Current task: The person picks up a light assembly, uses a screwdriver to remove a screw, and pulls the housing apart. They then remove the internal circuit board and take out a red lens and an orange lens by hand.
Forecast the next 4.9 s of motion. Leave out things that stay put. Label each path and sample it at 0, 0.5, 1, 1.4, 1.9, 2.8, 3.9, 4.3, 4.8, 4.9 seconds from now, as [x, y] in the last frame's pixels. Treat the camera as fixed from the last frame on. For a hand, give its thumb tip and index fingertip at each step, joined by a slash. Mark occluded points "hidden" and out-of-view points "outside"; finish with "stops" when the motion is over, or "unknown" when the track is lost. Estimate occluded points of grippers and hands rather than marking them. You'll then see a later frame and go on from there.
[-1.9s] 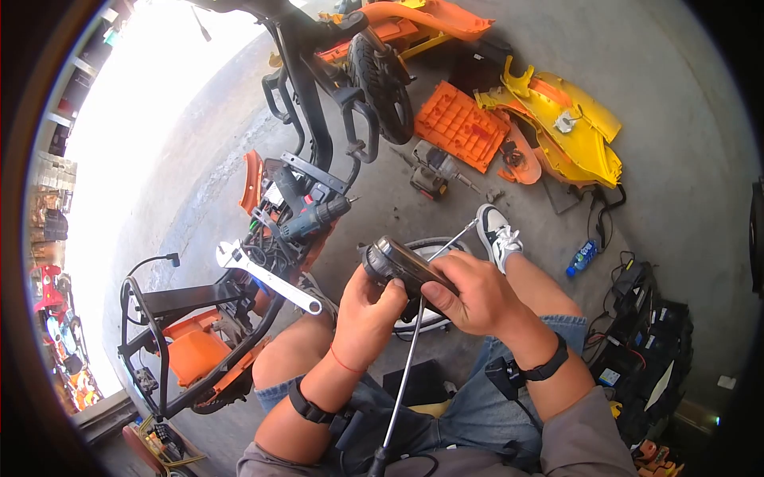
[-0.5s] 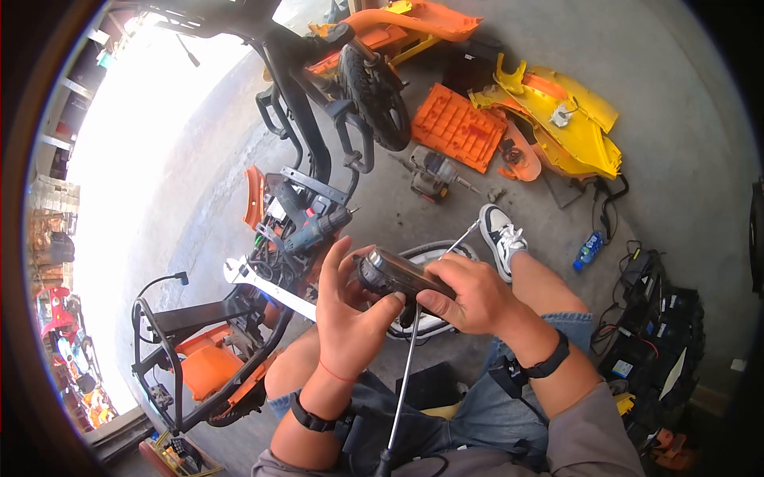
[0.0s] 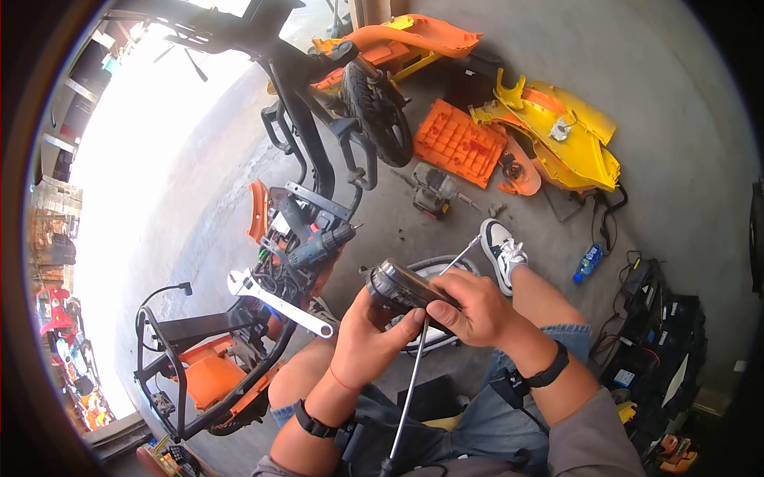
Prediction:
black oval light assembly: [408, 292] [414, 298] [413, 300] [406, 290] [413, 275] [414, 265] [421, 264] [418, 269] [418, 262] [425, 255]
long black-handled screwdriver: [408, 396] [412, 399] [410, 404] [406, 394] [411, 394] [407, 394] [389, 394] [390, 392] [416, 294] [421, 286]
left hand: [422, 314]/[409, 281] [443, 350]/[424, 299] [443, 353]/[434, 304] [434, 335]/[419, 291] [433, 316]/[425, 286] [431, 315]/[418, 286] [414, 303]/[415, 297] [413, 300]/[414, 297] [416, 296]/[416, 297] [415, 294]/[414, 306]
right hand: [429, 308]/[433, 289] [438, 312]/[440, 297] [440, 310]/[434, 301] [429, 309]/[426, 290] [413, 293]/[434, 273] [420, 276]/[437, 275] [420, 282]/[444, 265] [416, 287]/[442, 266] [432, 270]/[442, 270] [434, 270]/[446, 264]

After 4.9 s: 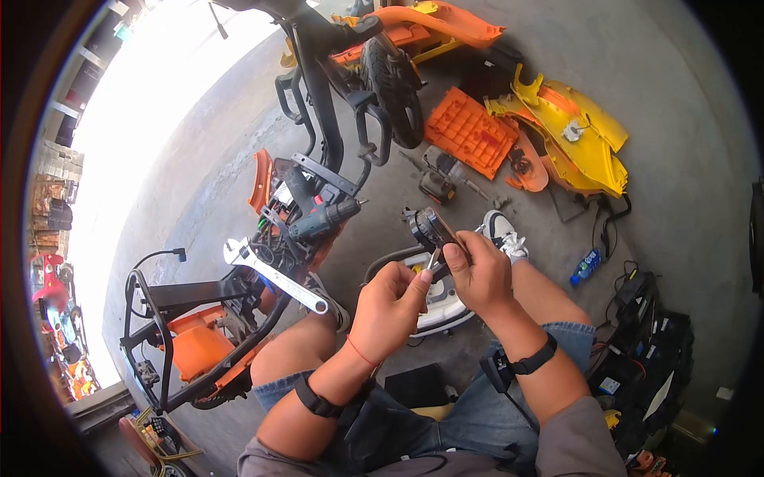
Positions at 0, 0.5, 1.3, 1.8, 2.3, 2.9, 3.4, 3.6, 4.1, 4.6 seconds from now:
black oval light assembly: [436, 234] [446, 239] [448, 237] [453, 229] [435, 245] [432, 261] [435, 271] [434, 271] [433, 279] [417, 273]
long black-handled screwdriver: [430, 265] [433, 263] [443, 265] [442, 254] [402, 340] [402, 271] [400, 277] [399, 279] [394, 284] [385, 278]
left hand: [423, 273]/[420, 285] [432, 268]/[430, 292] [444, 272]/[433, 294] [445, 267]/[430, 284] [442, 247]/[431, 236] [445, 276]/[435, 251] [448, 284]/[441, 259] unknown
right hand: [445, 249]/[456, 246] [443, 257]/[473, 238] [463, 250]/[471, 246] [456, 245]/[462, 248] [438, 267]/[456, 252] [453, 275]/[442, 258] [463, 282]/[447, 270] [464, 280]/[445, 269] [460, 279]/[445, 280] [442, 280]/[430, 283]

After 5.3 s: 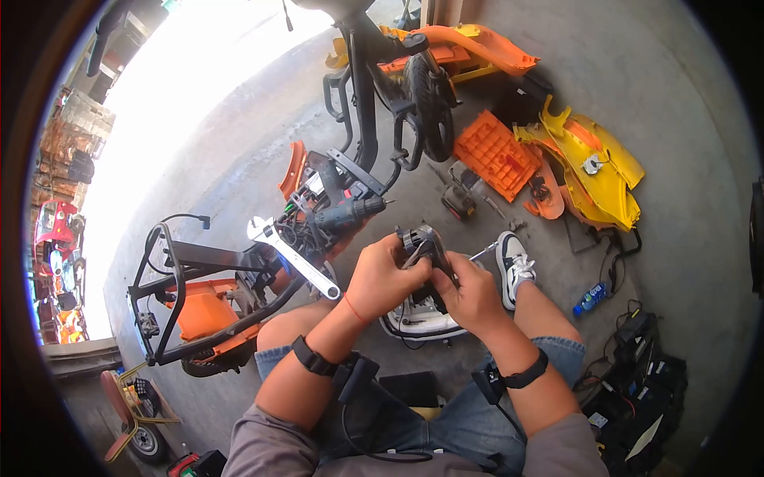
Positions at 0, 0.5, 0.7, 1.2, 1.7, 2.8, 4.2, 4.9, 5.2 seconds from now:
black oval light assembly: [426, 253] [431, 250] [430, 249] [435, 274] [438, 280] [440, 268] [408, 262] [407, 222] [405, 211]
long black-handled screwdriver: [412, 256] [413, 255] [409, 251] [399, 261] [395, 259] [394, 240] [349, 268] [360, 207] [361, 197]
left hand: [428, 260]/[419, 255] [428, 257]/[426, 254] [425, 255]/[428, 251] [419, 269]/[430, 259] [425, 260]/[426, 270] [425, 233]/[436, 236] [380, 251]/[392, 254] [385, 204]/[392, 217] [385, 193]/[393, 210]
right hand: [428, 276]/[439, 258] [441, 262]/[450, 245] [443, 256]/[450, 242] [455, 261]/[456, 245] [469, 253]/[454, 245] [475, 241]/[456, 242] [512, 192]/[516, 197] [512, 178]/[523, 169] [510, 170]/[522, 161]

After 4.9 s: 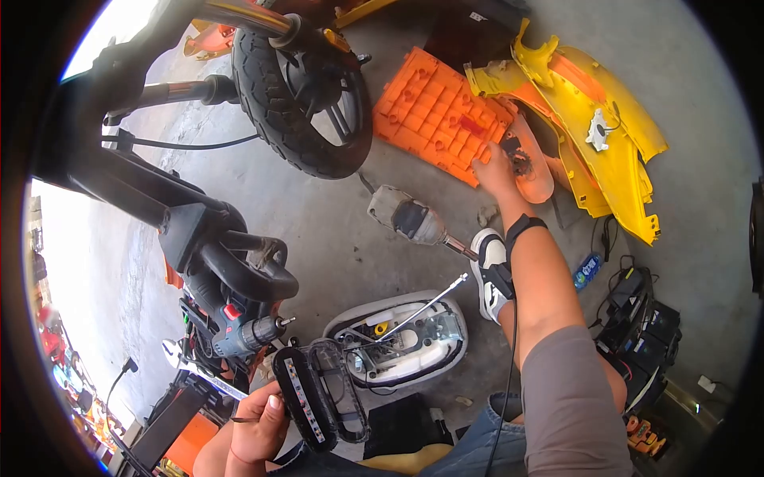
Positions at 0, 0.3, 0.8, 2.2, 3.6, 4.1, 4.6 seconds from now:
black oval light assembly: [319, 394] [309, 376] [327, 371] outside [298, 466] [295, 467] [293, 454]
long black-handled screwdriver: [245, 420] [237, 401] [243, 391] outside outside outside hidden
red lens: [473, 126] [473, 126] [466, 124] outside [410, 415] [362, 456] [341, 464]
left hand: [274, 395]/[295, 379] [264, 372]/[291, 366] [271, 365]/[292, 362] outside [241, 471]/[271, 459] [242, 475]/[272, 454] [245, 467]/[272, 436]
right hand: [476, 159]/[491, 139] [472, 146]/[488, 125] [463, 134]/[472, 110] outside [414, 444]/[398, 415] outside/[347, 456] outside/[347, 475]

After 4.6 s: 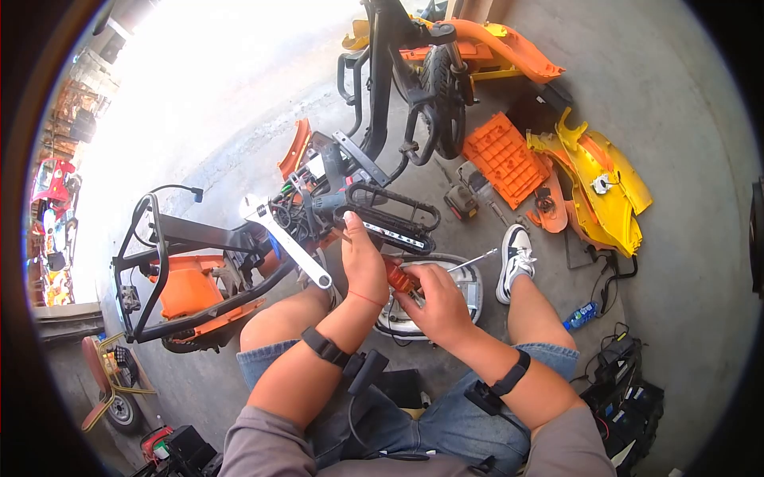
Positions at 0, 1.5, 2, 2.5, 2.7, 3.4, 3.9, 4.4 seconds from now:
black oval light assembly: [390, 223] [402, 226] [413, 232] [411, 235] [415, 235] [400, 233] stops
long black-handled screwdriver: hidden [357, 240] [364, 238] [419, 294] [422, 293] [414, 286] stops
red lens: [398, 278] [406, 280] [413, 283] [400, 290] [404, 288] [398, 286] stops
orange lens: [406, 284] hidden hidden [491, 224] [474, 229] [444, 241] [487, 225] [467, 242]
left hand: [350, 211]/[375, 217] [363, 212]/[385, 218] [372, 212]/[393, 215] [373, 215]/[394, 215] [379, 216]/[396, 221] [368, 215]/[388, 220] [355, 219]/[378, 214] [361, 217]/[382, 222]
right hand: [401, 293]/[409, 271] [403, 294]/[409, 276] [417, 300]/[422, 278] [486, 236]/[483, 216] [476, 238]/[476, 220] [442, 256]/[453, 234] [489, 232]/[491, 203] [453, 252]/[460, 226]

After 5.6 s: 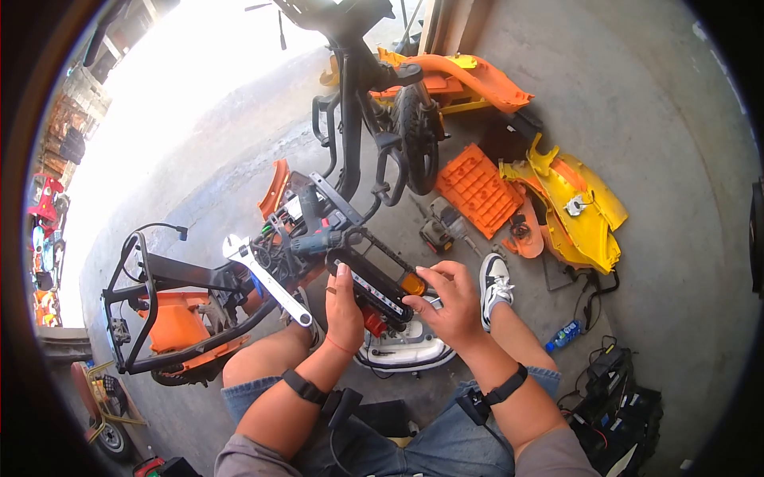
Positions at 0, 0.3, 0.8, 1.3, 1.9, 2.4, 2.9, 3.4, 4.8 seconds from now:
black oval light assembly: [376, 280] [366, 269] [372, 273] [378, 275] [375, 277] [368, 272] [348, 291] [330, 284] [352, 311]
long black-handled screwdriver: [387, 325] [387, 326] hidden hidden hidden hidden [414, 354] [405, 363] [351, 385]
red lens: [374, 322] [370, 318] hidden hidden hidden hidden [374, 344] [342, 341] [340, 368]
orange lens: [413, 284] [399, 269] [402, 275] [412, 279] [410, 276] [402, 270] [389, 276] [370, 271] [397, 346]
left hand: [340, 265]/[360, 264] [326, 261]/[350, 261] [333, 264]/[358, 264] [338, 266]/[368, 266] [335, 267]/[367, 269] [332, 266]/[361, 264] [299, 285]/[343, 282] [282, 279]/[322, 275] [309, 284]/[346, 289]
right hand: [406, 300]/[423, 270] [404, 325]/[414, 311] [387, 325]/[371, 311] [381, 334]/[375, 320] [380, 334]/[377, 327] [382, 336]/[378, 327] [349, 340]/[362, 318] [348, 349]/[355, 322] [373, 355]/[389, 301]

